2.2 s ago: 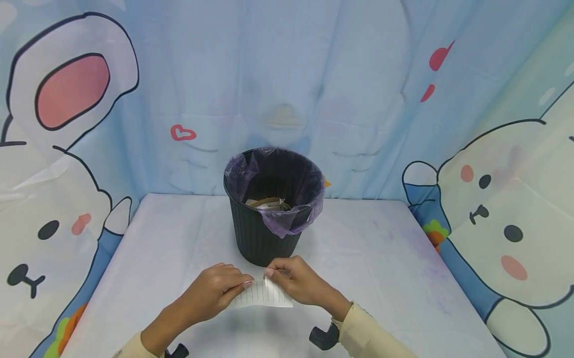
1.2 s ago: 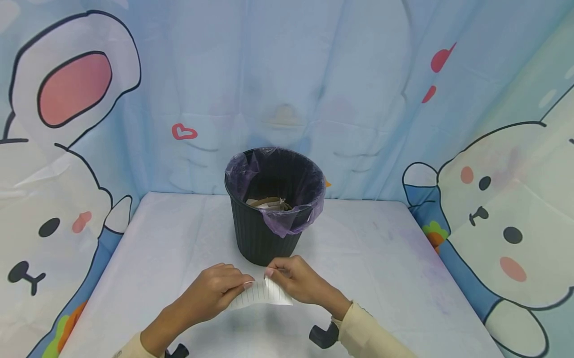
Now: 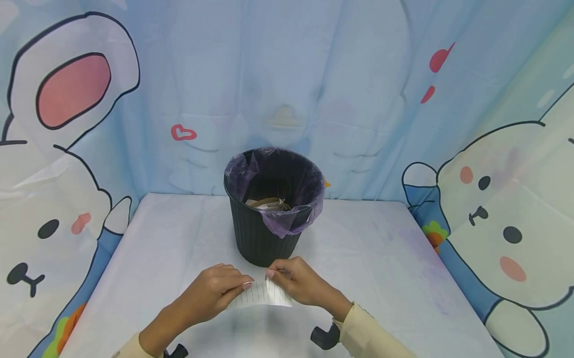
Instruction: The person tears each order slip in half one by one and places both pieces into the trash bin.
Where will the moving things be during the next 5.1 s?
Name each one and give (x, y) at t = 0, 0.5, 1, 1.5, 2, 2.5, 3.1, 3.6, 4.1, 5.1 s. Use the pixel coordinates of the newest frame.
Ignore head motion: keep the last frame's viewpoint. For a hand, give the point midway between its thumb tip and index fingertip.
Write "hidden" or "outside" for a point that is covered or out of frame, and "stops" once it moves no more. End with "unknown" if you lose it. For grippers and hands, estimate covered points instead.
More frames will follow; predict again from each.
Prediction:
white lined paper order slip: (262, 293) (262, 293) (262, 294) (261, 293) (261, 292) (261, 292) (262, 290) (262, 292) (262, 292) (258, 261)
left hand: (270, 282) (270, 283) (270, 283) (270, 284) (270, 283) (270, 284) (271, 283) (270, 283) (270, 284) (269, 256)
right hand: (284, 275) (284, 276) (284, 275) (284, 276) (284, 276) (285, 276) (285, 274) (286, 275) (285, 275) (295, 257)

